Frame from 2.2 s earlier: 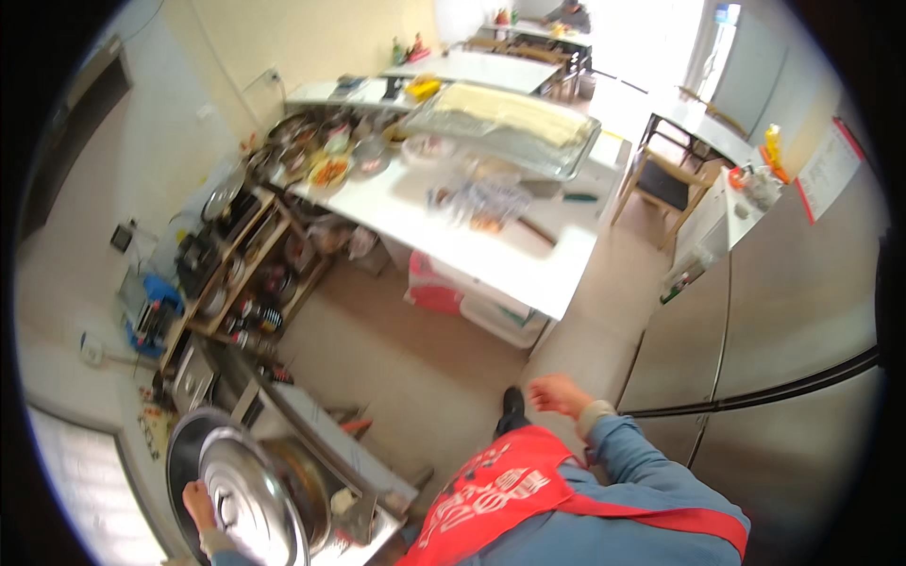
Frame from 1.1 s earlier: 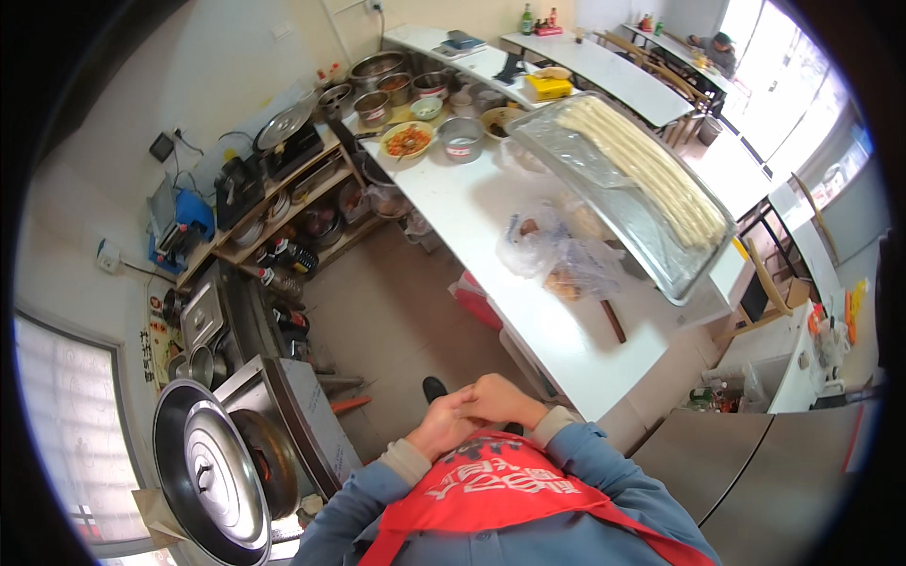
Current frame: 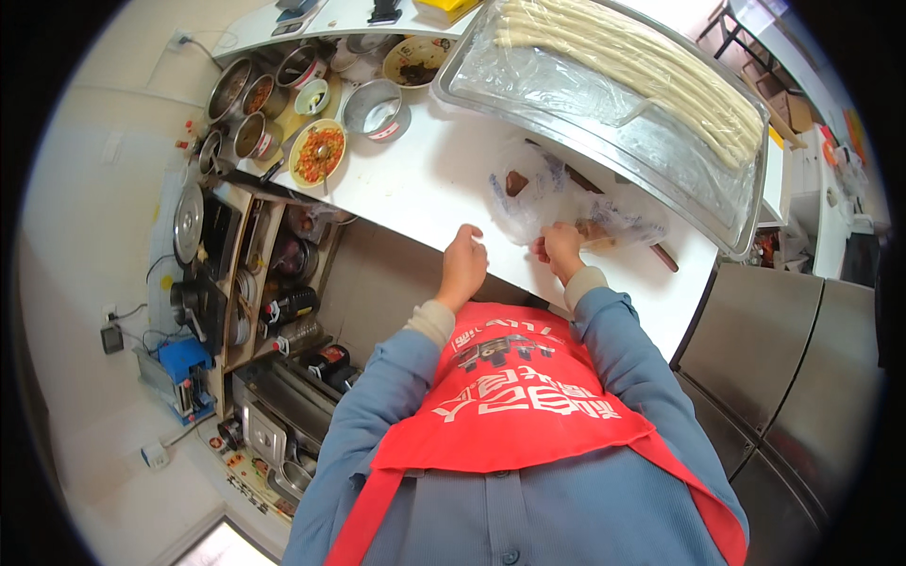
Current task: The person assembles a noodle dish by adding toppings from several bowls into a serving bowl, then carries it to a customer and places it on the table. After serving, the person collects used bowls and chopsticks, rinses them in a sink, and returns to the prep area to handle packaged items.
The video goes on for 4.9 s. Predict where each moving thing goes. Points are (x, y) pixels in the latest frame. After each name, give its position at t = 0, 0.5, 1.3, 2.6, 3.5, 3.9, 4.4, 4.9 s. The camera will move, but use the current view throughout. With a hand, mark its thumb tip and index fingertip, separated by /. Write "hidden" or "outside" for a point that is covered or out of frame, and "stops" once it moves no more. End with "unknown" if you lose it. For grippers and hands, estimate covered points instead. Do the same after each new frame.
clear plastic bag with a dark meat chunk: (521, 192) (496, 208) (461, 155) stops
clear printed plastic bag with golden-brown food: (619, 224) (619, 224) (619, 224) (619, 224) (533, 232) (513, 235) (498, 220) (477, 211)
left hand: (489, 248)/(479, 237) (456, 198)/(458, 193) (384, 194)/(378, 192) (426, 215)/(425, 211) (503, 203)/(509, 213) (508, 205)/(507, 217) (483, 231)/(470, 210) (421, 172)/(422, 174)
right hand: (540, 225)/(542, 232) (514, 242)/(509, 241) (513, 230)/(515, 230) (548, 274)/(546, 274) (521, 261)/(524, 245) (530, 235)/(535, 211) (527, 208)/(520, 212) (534, 219)/(530, 230)

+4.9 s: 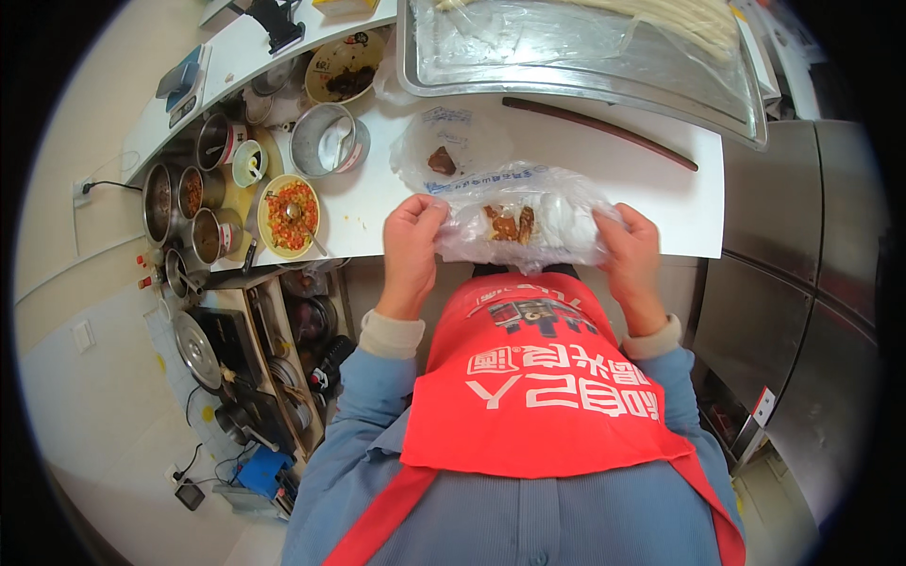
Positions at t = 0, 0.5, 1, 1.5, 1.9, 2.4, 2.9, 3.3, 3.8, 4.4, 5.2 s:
clear printed plastic bag with golden-brown food: (520, 219) (487, 357) (469, 374) (512, 245) (562, 200) (562, 213) (612, 224) (638, 261) (706, 311) (722, 327) (773, 306)
left hand: (445, 206)/(447, 207) (224, 422)/(256, 391) (221, 429)/(250, 387) (333, 262)/(356, 270) (543, 296)/(542, 273) (502, 227)/(543, 247) (557, 294)/(590, 264) (642, 313)/(639, 300) (697, 367)/(721, 338) (721, 323)/(713, 315) (744, 257)/(741, 244)
right hand: (599, 214)/(598, 228) (743, 425)/(722, 350) (726, 465)/(713, 368) (640, 349)/(606, 215) (554, 216)/(543, 207) (572, 197)/(561, 200) (602, 221)/(599, 210) (649, 266)/(651, 246) (698, 300)/(692, 292) (735, 328)/(733, 321) (786, 314)/(797, 299)

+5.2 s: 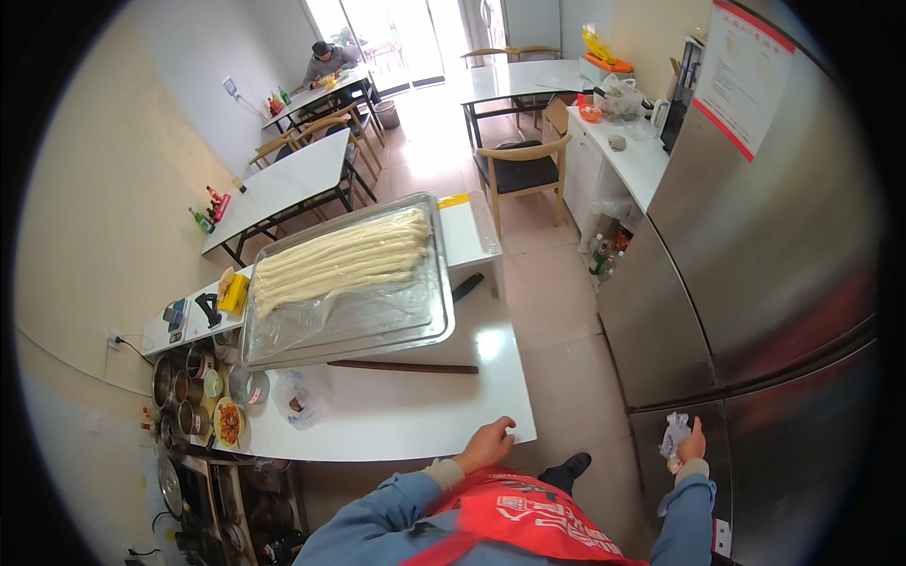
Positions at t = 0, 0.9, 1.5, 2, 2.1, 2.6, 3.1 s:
clear printed plastic bag with golden-brown food: (675, 441) (661, 417) (696, 449) hidden hidden hidden hidden
stainless steel refrigerator door: (679, 467) (708, 472) (660, 492) (656, 490) (653, 489) (654, 486) (690, 462)
left hand: (511, 438)/(512, 427) (557, 450)/(555, 442) (629, 468)/(629, 480) (634, 473)/(637, 477) (638, 469)/(641, 475) (651, 469)/(651, 474) (671, 426)/(664, 428)
right hand: (687, 442)/(698, 417) (672, 420)/(674, 415) (693, 451)/(693, 441) (728, 448)/(726, 442) (728, 451)/(724, 446) (721, 424)/(720, 426) (676, 453)/(677, 447)

